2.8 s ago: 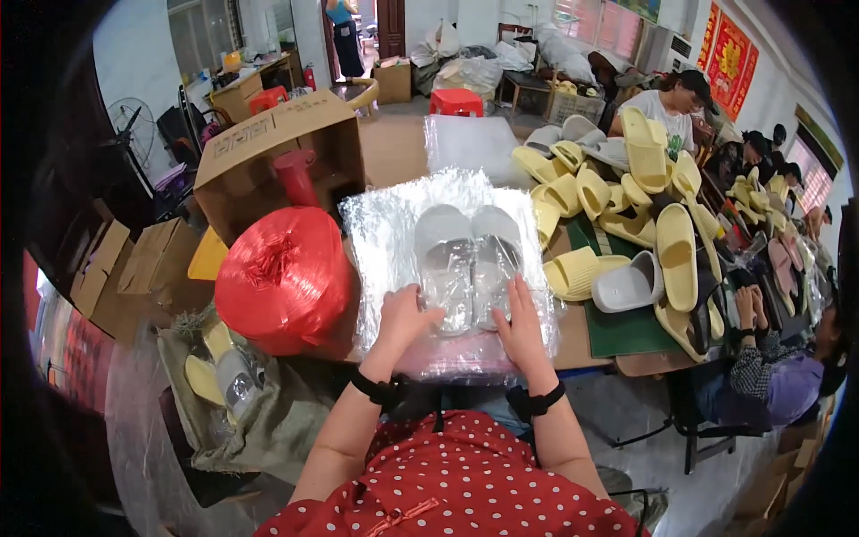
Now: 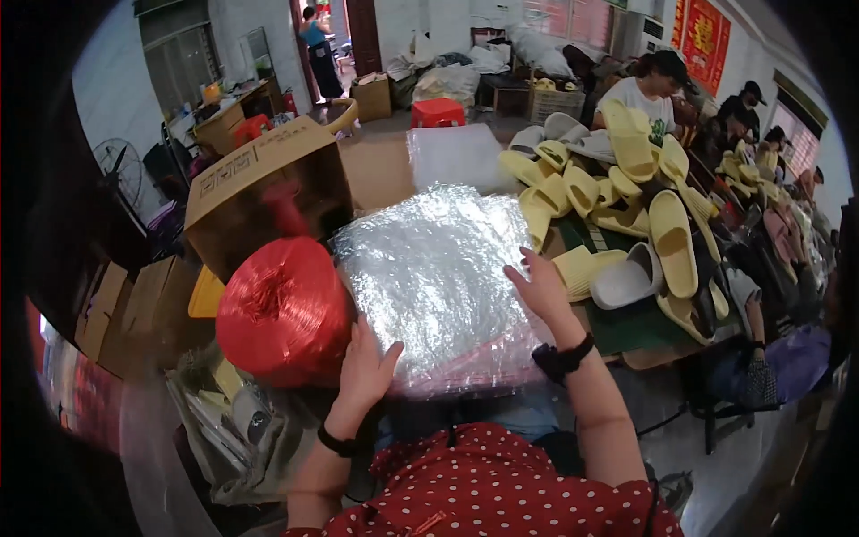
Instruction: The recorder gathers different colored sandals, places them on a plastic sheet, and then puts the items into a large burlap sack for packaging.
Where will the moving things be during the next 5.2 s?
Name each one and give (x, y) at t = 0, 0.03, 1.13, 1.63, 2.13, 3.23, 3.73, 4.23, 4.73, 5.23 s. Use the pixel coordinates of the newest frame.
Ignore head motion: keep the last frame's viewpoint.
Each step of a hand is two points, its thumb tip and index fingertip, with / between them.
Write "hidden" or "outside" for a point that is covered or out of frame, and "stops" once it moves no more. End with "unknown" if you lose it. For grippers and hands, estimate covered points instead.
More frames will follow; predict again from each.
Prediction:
pair of yellow sandals: (682, 234) (682, 234) (682, 236) (647, 195) (469, 294) (469, 309) (556, 281) (600, 327) (508, 369) (482, 337)
clear plastic bag: (436, 285) (436, 285) (436, 285) (436, 285) (436, 285) (436, 285) (436, 285) (451, 293) stops
left hand: (399, 346)/(365, 314) (400, 340)/(366, 309) (446, 350)/(439, 315) (448, 349)/(439, 315) (452, 350)/(443, 327) (446, 350)/(437, 320) (464, 368)/(438, 314) (449, 351)/(445, 318) (440, 311)/(444, 296) (478, 353)/(500, 333)
right hand: (512, 271)/(524, 256) (510, 272)/(524, 254) (675, 264)/(701, 255) (664, 221)/(658, 221) (492, 324)/(493, 305) (468, 308)/(484, 303) (568, 281)/(576, 293) (613, 335)/(613, 317) (535, 379)/(534, 365) (499, 347)/(508, 339)

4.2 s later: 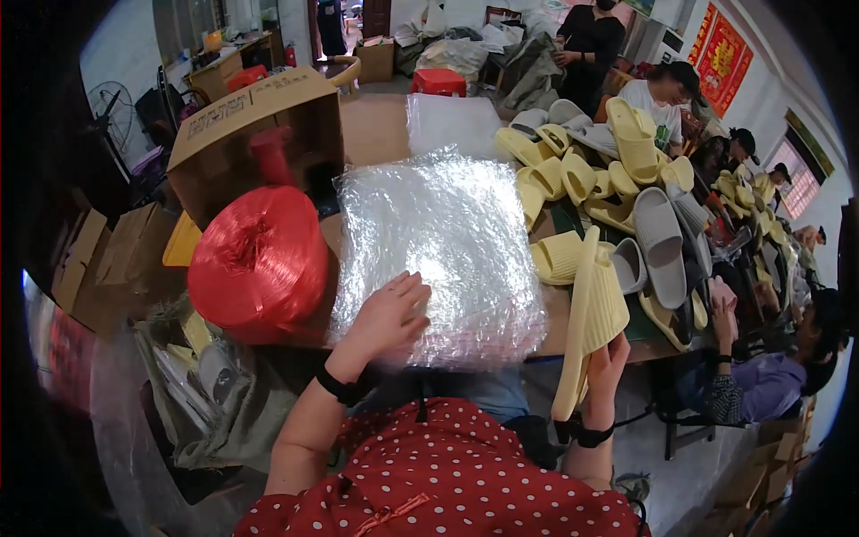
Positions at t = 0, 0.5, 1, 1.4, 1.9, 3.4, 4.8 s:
pair of yellow sandals: (591, 317) (494, 349) (469, 311) (443, 237) (437, 245) stops
left hand: (427, 322)/(426, 288) (424, 279)/(430, 264) (460, 328)/(485, 309) (444, 338)/(470, 325) (393, 346)/(372, 287) (379, 364)/(377, 339) (416, 302)/(401, 266)
right hand: (596, 328)/(598, 310) (514, 361)/(514, 347) (480, 325)/(489, 318) (438, 249)/(447, 241) (453, 322)/(460, 289) (540, 305)/(536, 307) (450, 297)/(465, 261)

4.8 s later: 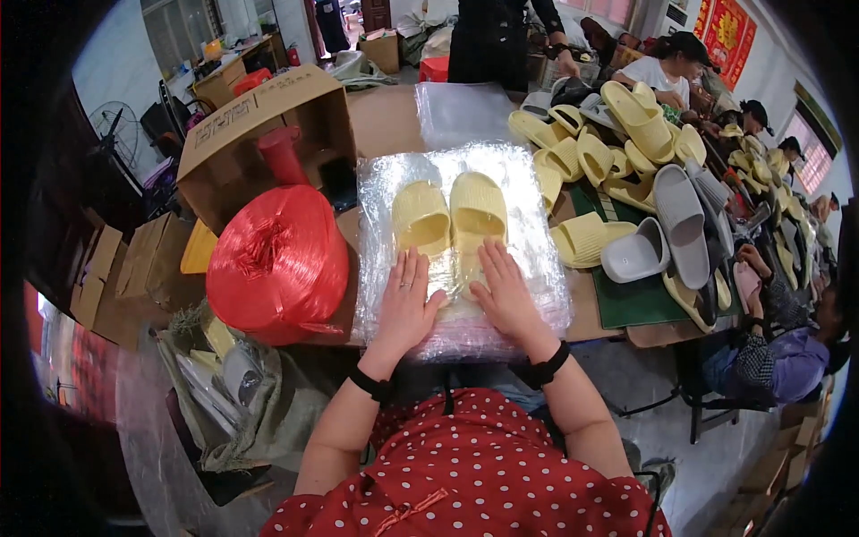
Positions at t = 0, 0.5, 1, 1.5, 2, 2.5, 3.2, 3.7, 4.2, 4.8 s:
pair of yellow sandals: (450, 231) (450, 231) (461, 234) (474, 220) (450, 245) (128, 342) (236, 328) (224, 348) stops
clear plastic bag: (458, 246) (457, 248) (455, 241) (471, 227) (460, 245) (132, 338) (240, 332) (225, 351) stops
left hand: (440, 293)/(422, 257) (436, 289)/(390, 259) (423, 284)/(398, 249) (420, 295)/(420, 265) (431, 329)/(427, 299) (162, 373)/(142, 362) (237, 334)/(226, 321) (193, 328)/(168, 325) (446, 330)/(447, 284) (459, 327)/(453, 289)
right hand: (473, 286)/(486, 249) (489, 275)/(515, 246) (490, 278)/(513, 249) (505, 288)/(521, 246) (477, 318)/(507, 278) (516, 284)/(514, 273) (507, 292)/(507, 290) (485, 310)/(488, 298) (571, 279)/(577, 273) (670, 212)/(678, 215)

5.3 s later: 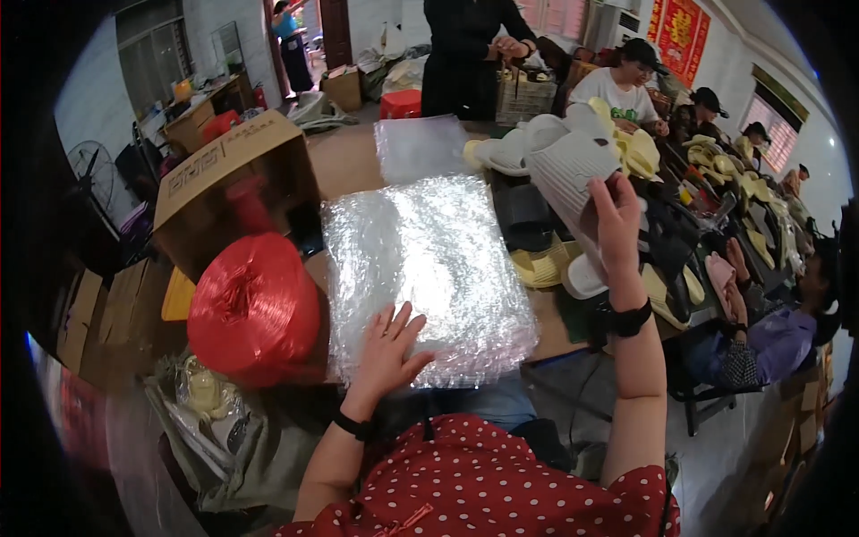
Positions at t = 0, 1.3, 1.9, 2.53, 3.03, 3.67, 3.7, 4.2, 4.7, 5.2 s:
pair of gray sandals: (580, 181) (451, 281) (546, 258) (481, 366) (457, 323) (409, 261) (410, 263) (406, 262) (415, 266) (415, 266)
left hand: (430, 355)/(418, 319) (433, 356)/(421, 323) (421, 362)/(417, 319) (419, 293)/(424, 282) (463, 339)/(476, 314) (406, 340)/(389, 297) (400, 338)/(373, 291) (389, 341)/(356, 301) (363, 331)/(346, 303) (362, 339)/(340, 304)
right hand: (595, 180)/(594, 182) (452, 286)/(463, 270) (557, 262)/(555, 266) (512, 376)/(511, 359) (468, 330)/(478, 325) (423, 287)/(436, 258) (426, 301)/(438, 264) (445, 317)/(464, 275) (398, 350)/(398, 319) (489, 282)/(505, 268)

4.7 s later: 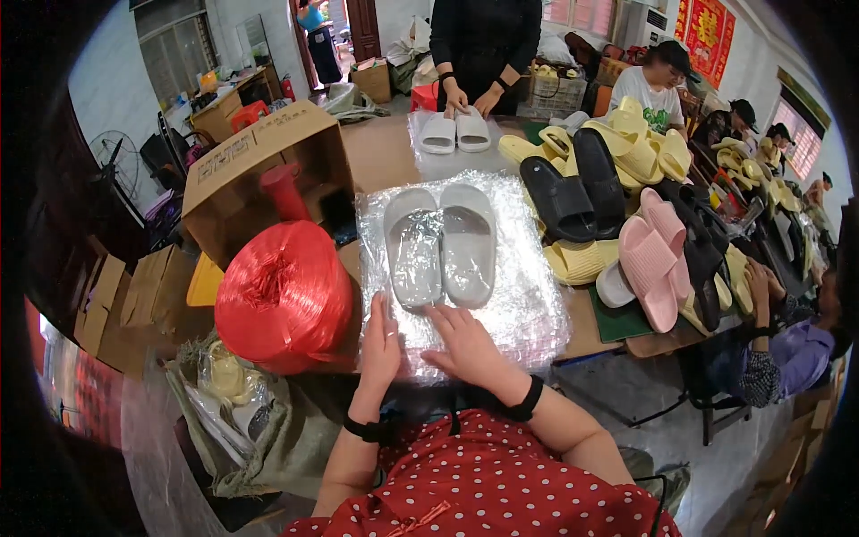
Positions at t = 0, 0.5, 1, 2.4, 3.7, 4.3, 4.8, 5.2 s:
pair of gray sandals: (440, 247) (440, 247) (440, 247) (440, 247) (440, 247) (440, 247) (455, 267) (462, 260)
left hand: (393, 323)/(376, 295) (392, 331)/(370, 295) (375, 357)/(387, 331) (438, 340)/(434, 309) unknown
right hand: (428, 343)/(429, 312) (521, 278)/(536, 264) (553, 326)/(538, 307) (536, 306)/(545, 312) unknown

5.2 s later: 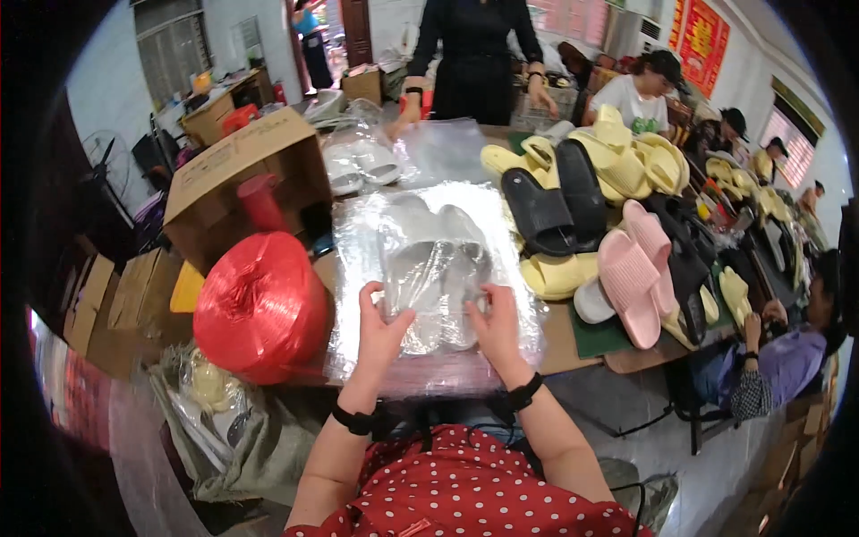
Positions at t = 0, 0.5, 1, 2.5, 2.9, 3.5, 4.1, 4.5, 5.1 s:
pair of gray sandals: (435, 275) (465, 255) (240, 316) (206, 410) stops
clear plastic bag: (435, 282) (469, 261) (245, 320) (206, 412) stops
left hand: (409, 315)/(381, 289) (414, 339)/(410, 310) (243, 402)/(228, 368) unknown
right hand: (470, 306)/(486, 287) (494, 317)/(501, 296) (434, 350)/(423, 325) (500, 339)/(500, 337) (506, 337)/(505, 336) (505, 338)/(505, 338) (499, 341)/(499, 340) (505, 344)/(504, 341) (630, 303)/(635, 299)

